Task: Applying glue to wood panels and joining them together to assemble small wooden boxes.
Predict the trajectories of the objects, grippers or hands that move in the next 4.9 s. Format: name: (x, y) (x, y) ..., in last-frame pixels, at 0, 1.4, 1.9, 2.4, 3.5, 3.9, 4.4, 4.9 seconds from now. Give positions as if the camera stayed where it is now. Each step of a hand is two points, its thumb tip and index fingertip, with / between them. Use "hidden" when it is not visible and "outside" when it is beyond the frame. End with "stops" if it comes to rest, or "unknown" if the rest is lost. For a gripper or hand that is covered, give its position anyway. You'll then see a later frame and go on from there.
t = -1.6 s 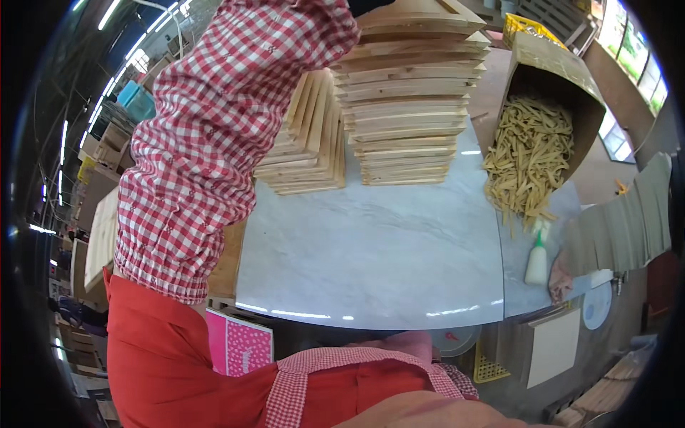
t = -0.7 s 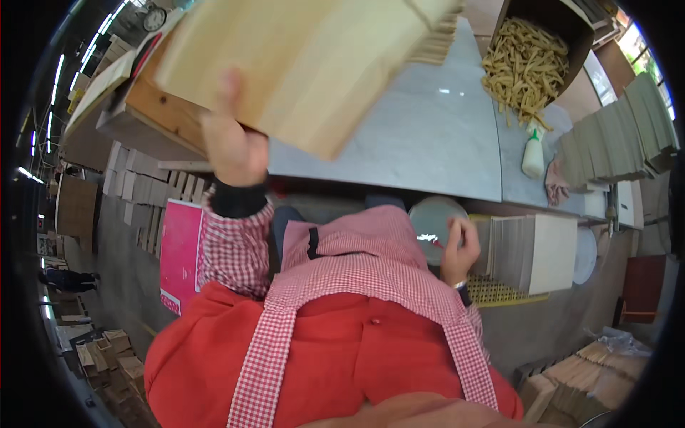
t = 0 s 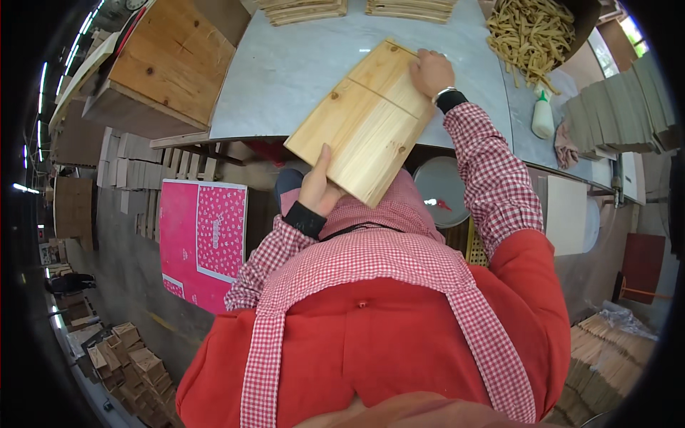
white glue bottle with green nozzle: (543, 117) (475, 49) (414, 35) (458, 58) (425, 66) (346, 81) (403, 110) (437, 118)
grooved pine panel: (364, 120) (358, 107) (354, 111) (349, 114) (343, 114) (339, 124) (338, 122) (344, 113)
grooved pine panel: hidden (406, 95) (402, 99) (397, 98) (382, 105) (385, 72) (371, 118) (381, 118)
left hand: (327, 150)/(334, 147) (325, 147)/(326, 143) (320, 157)/(318, 151) (318, 156)/(317, 149) (317, 151)/(318, 145) (319, 152)/(319, 146) (314, 153)/(317, 148) (300, 145)/(310, 144)
right hand: (412, 64)/(420, 57) (483, 47)/(492, 53) (415, 34)/(433, 27) (457, 58)/(471, 47) (425, 69)/(440, 57) (350, 85)/(366, 67) (405, 113)/(417, 92) (447, 114)/(457, 109)

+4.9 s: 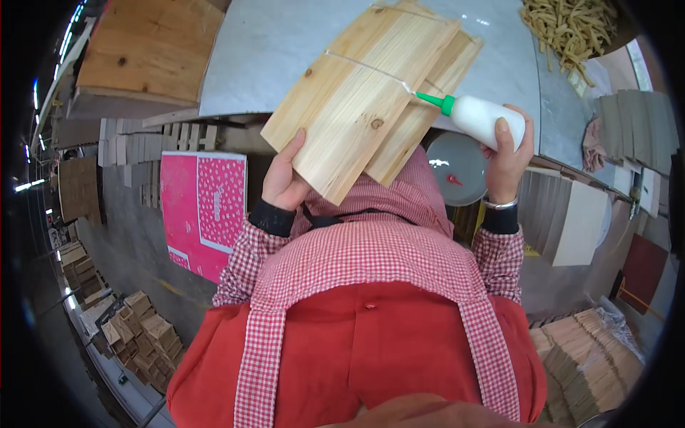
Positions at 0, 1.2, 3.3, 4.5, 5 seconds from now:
white glue bottle with green nozzle: (483, 119) (467, 92) (553, 132) (495, 117) (521, 107)
grooved pine panel: (359, 91) (352, 72) hidden hidden hidden
grooved pine panel: (423, 116) (423, 116) (423, 116) (396, 96) (401, 87)
left hand: (301, 133)/(314, 127) (299, 101)/(316, 96) unknown
right hand: (498, 118)/(507, 109) (487, 83)/(491, 83) (579, 154)/(556, 131) (500, 113)/(521, 106) (540, 107)/(538, 108)

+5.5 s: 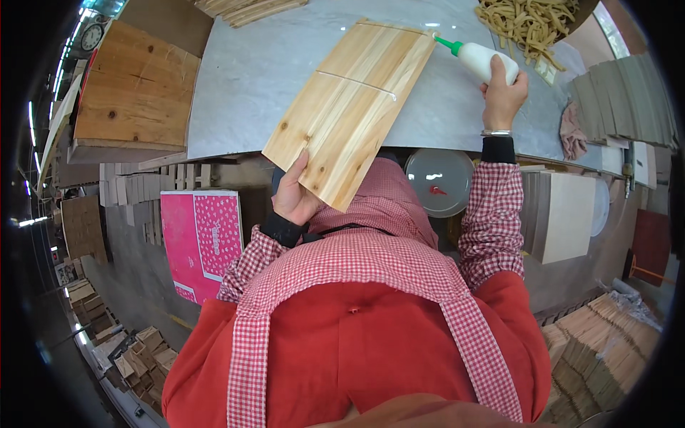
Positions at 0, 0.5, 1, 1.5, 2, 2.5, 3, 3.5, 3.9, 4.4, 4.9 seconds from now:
white glue bottle with green nozzle: (484, 62) (450, 114) (420, 135) (409, 137) (453, 89) (468, 78) (473, 82) (479, 82) (502, 94) (450, 41) (401, 32)
grooved pine panel: (351, 107) (341, 97) (327, 91) (289, 76) (224, 105) (220, 122) stops
grooved pine panel: hidden hidden hidden hidden hidden hidden hidden hidden (124, 70) (353, 119) (346, 130)
grooved pine panel: hidden hidden hidden hidden hidden hidden hidden hidden (96, 184) (281, 168) (394, 166)
left hand: (304, 152)/(321, 142) (303, 128)/(318, 117) (297, 114)/(309, 99) (265, 123)/(273, 107) (208, 162)/(220, 153) unknown
right hand: (495, 55)/(501, 65) (463, 106)/(471, 102) (431, 130)/(446, 117) (428, 133)/(434, 119) (482, 97)/(471, 91) (500, 83)/(481, 80) (504, 86)/(487, 85) (512, 86)/(489, 81) (540, 110)/(512, 94) (474, 36)/(469, 35) (409, 11)/(409, 9)

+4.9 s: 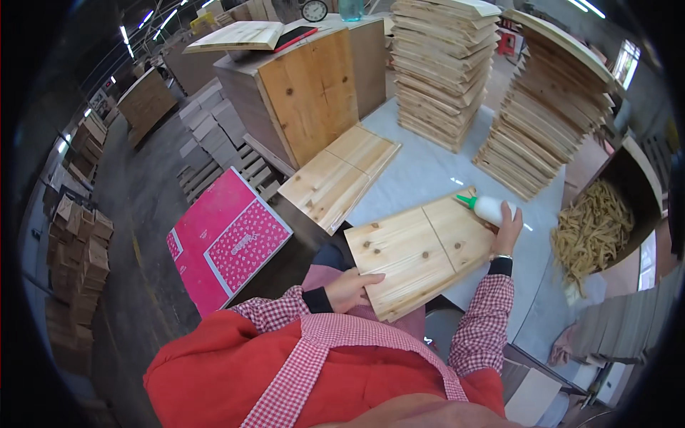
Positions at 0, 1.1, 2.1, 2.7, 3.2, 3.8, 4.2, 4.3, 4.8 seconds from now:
white glue bottle with green nozzle: (491, 210) (504, 216) (491, 250) (479, 267) (501, 305) (537, 261) (515, 277) (500, 287) (476, 296)
grooved pine panel: (420, 251) (422, 251) (421, 251) (417, 253) (428, 254) (426, 250) (426, 246) (426, 241) (421, 233)
grooved pine panel: (433, 294) (453, 289) (449, 294) (443, 299) (454, 287) stops
left hand: (379, 274)/(382, 266) (384, 277)/(390, 275) (388, 276)/(393, 272) (389, 276)/(395, 275) (385, 265)/(396, 268) (377, 261)/(391, 268) (381, 254)/(393, 257) (388, 246)/(401, 248) (403, 226)/(415, 226)
right hand: (506, 199)/(506, 196) (513, 211)/(521, 216) (497, 246)/(512, 246) (482, 266)/(499, 259) (514, 304)/(518, 302) (547, 260)/(546, 267) (529, 275)/(529, 277) (517, 285)/(516, 286) (488, 297)/(495, 292)

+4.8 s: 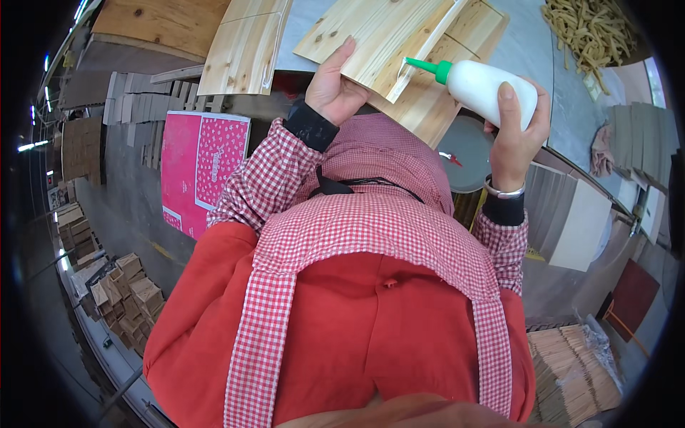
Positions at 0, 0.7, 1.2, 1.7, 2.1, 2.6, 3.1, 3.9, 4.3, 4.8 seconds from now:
white glue bottle with green nozzle: (487, 91) (465, 88) (530, 80) (550, 91) (503, 14) (506, 7) (483, 30) (527, 92) (535, 96) (550, 50)
grooved pine panel: (377, 37) outside hidden hidden hidden hidden hidden hidden hidden hidden
grooved pine panel: (439, 91) (439, 91) (439, 91) (439, 91) (439, 91) (423, 49) (422, 52) (423, 57) (433, 49) (434, 44)
left hand: (350, 40)/(369, 36) (289, 35)/(313, 22) outside unknown
right hand: (506, 89)/(510, 82) (492, 86)/(493, 71) (565, 97)/(552, 79) (572, 101)/(565, 93) (509, 9)/(524, 15) (507, 2)/outside (489, 23)/(507, 24) (531, 89)/(547, 87) (552, 94)/(552, 94) (561, 46)/(564, 58)

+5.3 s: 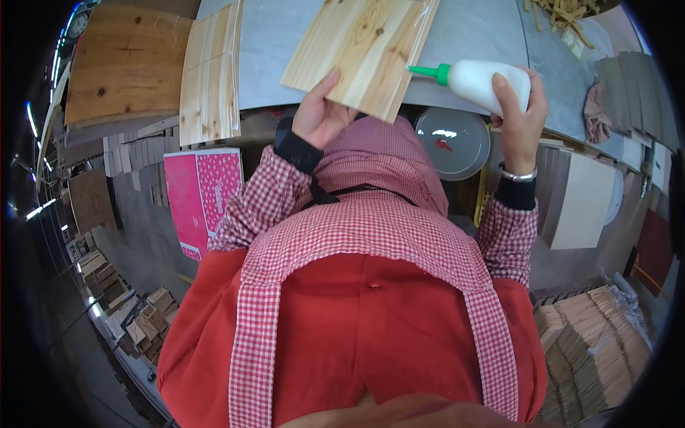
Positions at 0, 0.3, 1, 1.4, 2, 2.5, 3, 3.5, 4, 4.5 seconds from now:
white glue bottle with green nozzle: (484, 85) (464, 120) (458, 118) (514, 31) (496, 7) (578, 84) stops
grooved pine panel: (362, 45) (357, 45) (357, 42) (353, 48) (353, 46) (349, 33) (345, 26) (283, 31) (222, 60) (182, 92)
left hand: (332, 72)/(349, 64) (332, 61)/(349, 52) (332, 61)/(347, 51) (311, 104)/(328, 93) (309, 107)/(327, 97) (308, 98)/(322, 86) (313, 93)/(327, 81) (285, 101)/(303, 83) (235, 143)/(251, 110) (207, 150)/(210, 117)
right hand: (495, 78)/(503, 75) (480, 103)/(488, 92) (483, 102)/(491, 90) (528, 37)/(528, 41) (509, 9)/(517, 21) (568, 79)/(581, 98) (590, 92)/(592, 100) unknown

